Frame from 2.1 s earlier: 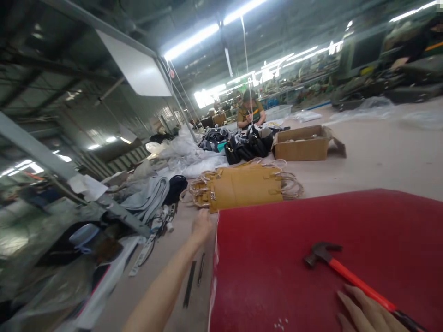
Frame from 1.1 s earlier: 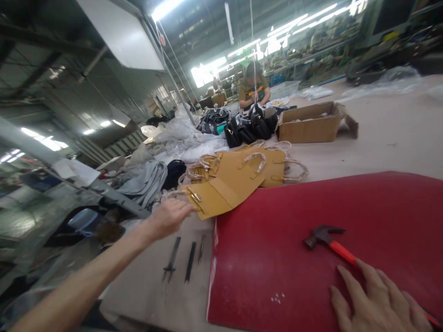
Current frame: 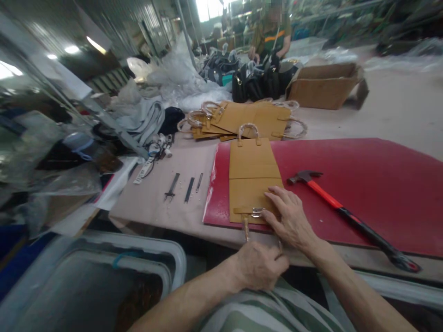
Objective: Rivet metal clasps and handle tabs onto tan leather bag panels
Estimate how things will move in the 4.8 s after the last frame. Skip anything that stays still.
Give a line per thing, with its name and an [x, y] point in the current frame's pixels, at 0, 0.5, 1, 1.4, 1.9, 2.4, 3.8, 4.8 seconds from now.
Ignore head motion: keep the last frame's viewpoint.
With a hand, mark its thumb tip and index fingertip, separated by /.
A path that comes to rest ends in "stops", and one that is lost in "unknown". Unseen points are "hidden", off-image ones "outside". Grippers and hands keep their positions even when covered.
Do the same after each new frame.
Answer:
two-pronged metal punch with crossbar: [172, 187] [172, 187] [172, 187] [172, 187] [175, 182] [186, 175] [208, 188] [228, 189]
left hand: [280, 269]/[280, 265] [201, 194]/[202, 192] [192, 192]/[188, 194] [189, 190]/[186, 193] [175, 188]/[170, 189] [187, 181]/[183, 183] [212, 202]/[213, 197] [232, 206]/[233, 202]
right hand: [267, 210]/[268, 196] [260, 212]/[261, 197] stops

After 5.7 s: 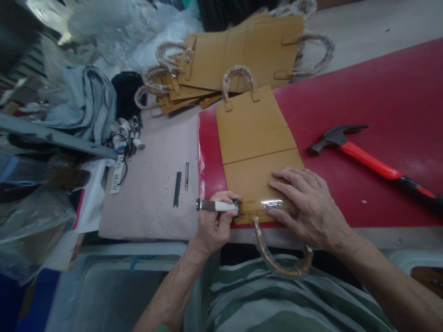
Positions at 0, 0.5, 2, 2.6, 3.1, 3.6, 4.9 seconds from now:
claw hammer with red and black handle: [395, 175] [395, 175] [395, 175] [395, 175] [395, 175] hidden [429, 208]
two-pronged metal punch with crossbar: [219, 206] [215, 203] [219, 205] [226, 206] [234, 204] [238, 198] [238, 202]
left hand: [234, 208]/[234, 205] [231, 207]/[230, 203] [237, 209]/[236, 206] [240, 210]/[241, 208] [240, 210]/[243, 207] [242, 210]/[244, 209] [242, 210]/[247, 206]
right hand: [270, 207]/[270, 186] [271, 207]/[271, 186] [269, 207]/[270, 187] [271, 207]/[271, 188] [407, 171]/[429, 163] unknown

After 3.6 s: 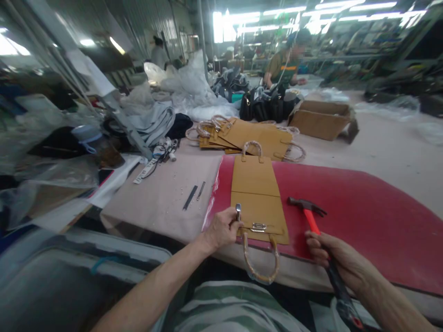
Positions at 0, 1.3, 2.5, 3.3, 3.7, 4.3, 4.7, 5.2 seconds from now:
tan leather bag panel with handles: [255, 195] [255, 195] [255, 195] [255, 195] [255, 208] [252, 202] stops
claw hammer with red and black handle: hidden [327, 229] [338, 245] stops
two-pronged metal punch with crossbar: [239, 213] [238, 216] [262, 214] [253, 219] [255, 220] [252, 214] [255, 214] [258, 212]
left hand: [239, 222]/[241, 221] [239, 223]/[243, 220] [271, 223]/[272, 220] [266, 227]/[264, 228] [269, 231]/[267, 231] [267, 226]/[265, 225] [270, 226]/[266, 224] [273, 224]/[268, 223]

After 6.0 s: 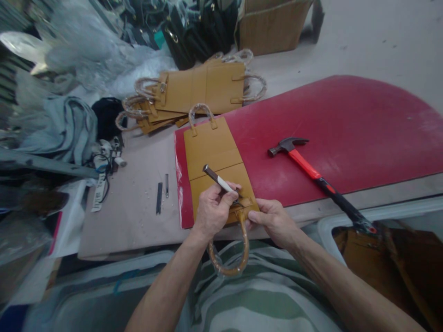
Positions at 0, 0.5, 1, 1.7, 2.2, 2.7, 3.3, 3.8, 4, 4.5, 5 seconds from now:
claw hammer with red and black handle: [317, 177] [317, 177] [317, 177] [319, 178] [367, 188] [404, 237] [311, 174] [305, 173] stops
two-pronged metal punch with crossbar: [221, 182] [226, 183] [230, 184] [241, 194] [242, 194] [243, 194] [243, 194] [165, 177] [139, 192] [144, 204] [144, 204]
left hand: [238, 190]/[237, 188] [238, 192]/[240, 189] [239, 192]/[242, 187] [246, 198]/[248, 196] [246, 197]/[248, 196] [246, 197]/[248, 197] [246, 198]/[248, 197] [179, 175]/[184, 179] [151, 195]/[151, 201] [190, 207]/[192, 204] [204, 213]/[210, 214]
right hand: [247, 214]/[243, 213] [245, 210]/[242, 210] [248, 209]/[244, 205] [317, 184]/[322, 183] [343, 169]/[334, 189] [378, 232]/[377, 235] [292, 171]/[289, 164] [251, 197]/[243, 187] [250, 198]/[243, 192] [246, 198]/[241, 196] [246, 202]/[242, 205]

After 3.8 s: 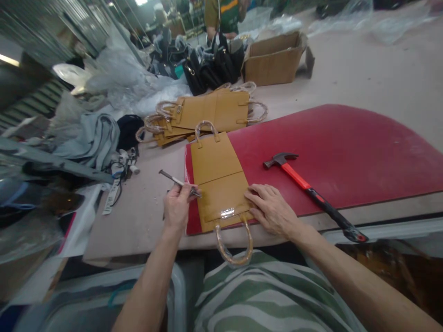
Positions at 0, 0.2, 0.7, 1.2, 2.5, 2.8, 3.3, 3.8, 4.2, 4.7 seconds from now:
two-pronged metal punch with crossbar: [178, 183] [150, 197] [155, 208] stops
flat black notched punch: [166, 204] [166, 204] [166, 204] [166, 204] [166, 204] [166, 204] [162, 201] [183, 201] [185, 203] [210, 205]
left hand: [189, 182]/[192, 186] [159, 201]/[159, 207] [195, 213]/[198, 210] [208, 220]/[214, 221] [198, 219]/[203, 207] [167, 203]/[165, 206] [165, 206]/[163, 208] [190, 205]/[185, 199] [194, 208]/[191, 204] [218, 209]/[217, 205]
right hand: [253, 207]/[246, 197] [252, 207]/[246, 201] [248, 207]/[243, 205] [248, 212]/[244, 214] [256, 213]/[236, 201] stops

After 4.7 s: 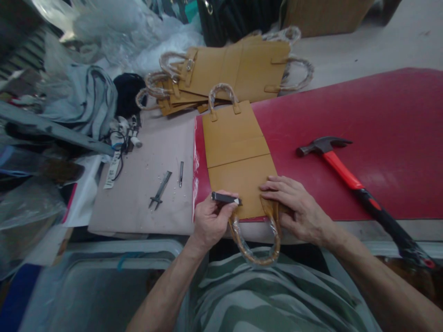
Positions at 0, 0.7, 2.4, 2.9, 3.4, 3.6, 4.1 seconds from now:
claw hammer with red and black handle: [358, 186] [358, 186] [370, 214] [425, 240] outside [406, 228] [288, 184]
flat black notched punch: [226, 198] [235, 202] [239, 205] [240, 208] [241, 204] [239, 205] [244, 208]
left hand: [235, 203]/[235, 197] [238, 203]/[241, 201] [242, 203]/[247, 202] stops
right hand: [279, 210]/[262, 199] [281, 210]/[263, 199] [349, 176]/[353, 196] [372, 238]/[388, 249] [361, 243]/[384, 262] [346, 221]/[376, 238] [270, 183]/[278, 180]

